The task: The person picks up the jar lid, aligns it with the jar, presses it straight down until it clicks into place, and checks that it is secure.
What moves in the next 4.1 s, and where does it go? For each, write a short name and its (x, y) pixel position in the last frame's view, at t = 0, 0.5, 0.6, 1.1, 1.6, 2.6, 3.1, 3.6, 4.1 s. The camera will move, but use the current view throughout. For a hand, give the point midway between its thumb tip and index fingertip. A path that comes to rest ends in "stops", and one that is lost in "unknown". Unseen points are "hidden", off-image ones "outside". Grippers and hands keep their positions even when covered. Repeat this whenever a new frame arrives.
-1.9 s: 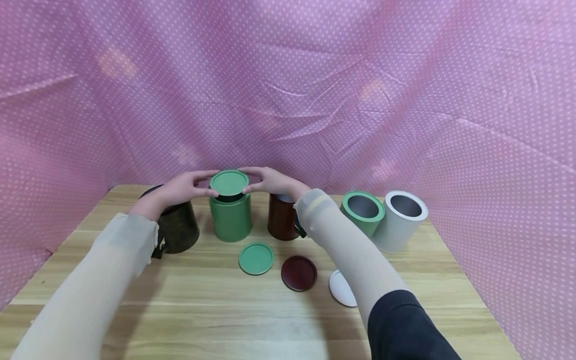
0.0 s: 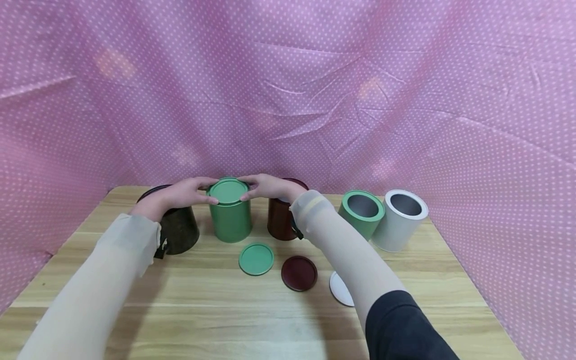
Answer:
left hand: (217, 190) (218, 190) (218, 190) (216, 190) (216, 189) (217, 190) (216, 191) (218, 186) (219, 176)
right hand: (233, 188) (234, 189) (234, 189) (234, 189) (233, 188) (233, 189) (233, 189) (236, 183) (243, 175)

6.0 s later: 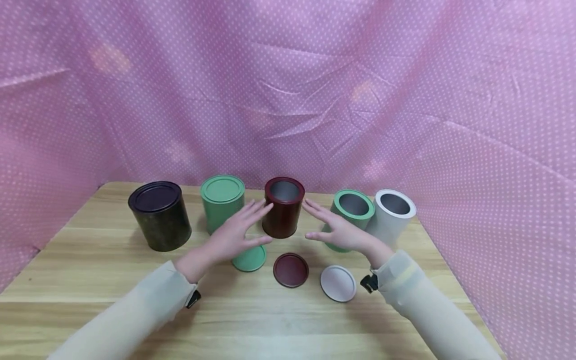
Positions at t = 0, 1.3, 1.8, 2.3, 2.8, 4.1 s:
left hand: (268, 221) (282, 261) (283, 265) stops
right hand: (300, 219) (298, 261) (296, 266) (292, 264) unknown

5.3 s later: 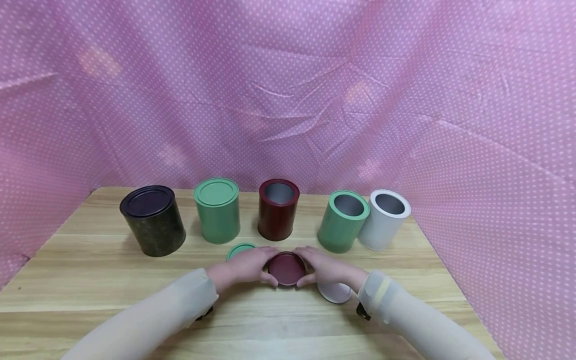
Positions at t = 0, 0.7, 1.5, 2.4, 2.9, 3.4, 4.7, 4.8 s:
dark red jar lid: (287, 269) (290, 260) (288, 244) (286, 231) (284, 222) (282, 211) (281, 186) (280, 186)
left hand: (277, 267) (280, 259) (275, 242) (274, 229) (270, 220) (268, 209) (268, 184) (268, 183)
right hand: (288, 269) (290, 260) (292, 242) (291, 230) (289, 220) (287, 211) (284, 185) (284, 184)

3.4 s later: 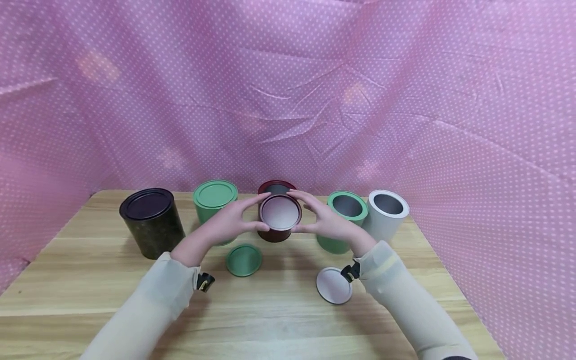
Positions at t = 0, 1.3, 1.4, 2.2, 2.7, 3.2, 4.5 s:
dark red jar lid: (281, 212) (280, 187) (279, 187) (280, 184) (279, 186) (280, 189) (280, 194)
left hand: (267, 210) (266, 185) stops
right hand: (286, 211) (282, 186) (282, 185) (283, 183) (282, 185) (283, 187) (283, 192)

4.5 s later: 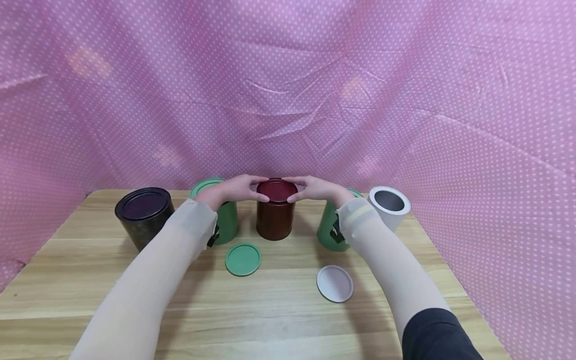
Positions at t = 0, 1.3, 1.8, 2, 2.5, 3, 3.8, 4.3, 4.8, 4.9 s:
left hand: (265, 189) (264, 188) (265, 188) (264, 188) (264, 188) (264, 183) (255, 195) (249, 208) (243, 228) (242, 232)
right hand: (280, 189) (280, 189) (279, 189) (279, 188) (278, 189) (276, 183) (271, 193) (264, 209) (264, 228) (265, 232)

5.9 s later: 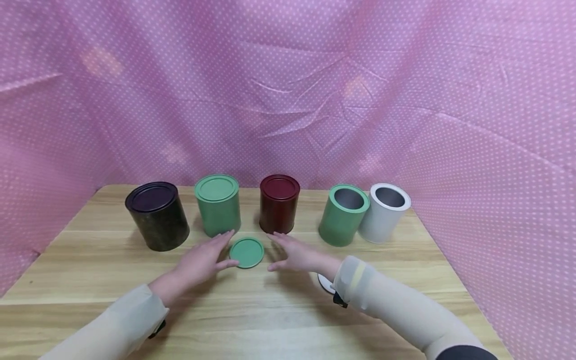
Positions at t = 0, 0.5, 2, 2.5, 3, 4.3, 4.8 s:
green jar lid: (247, 252) (247, 252) (248, 254) (248, 254) (248, 254) (248, 250) (250, 241)
left hand: (232, 245) (231, 253) (234, 258) (234, 258) (234, 258) (234, 252) (236, 243)
right hand: (263, 250) (259, 253) (254, 255) (254, 255) (253, 255) (253, 249) (255, 241)

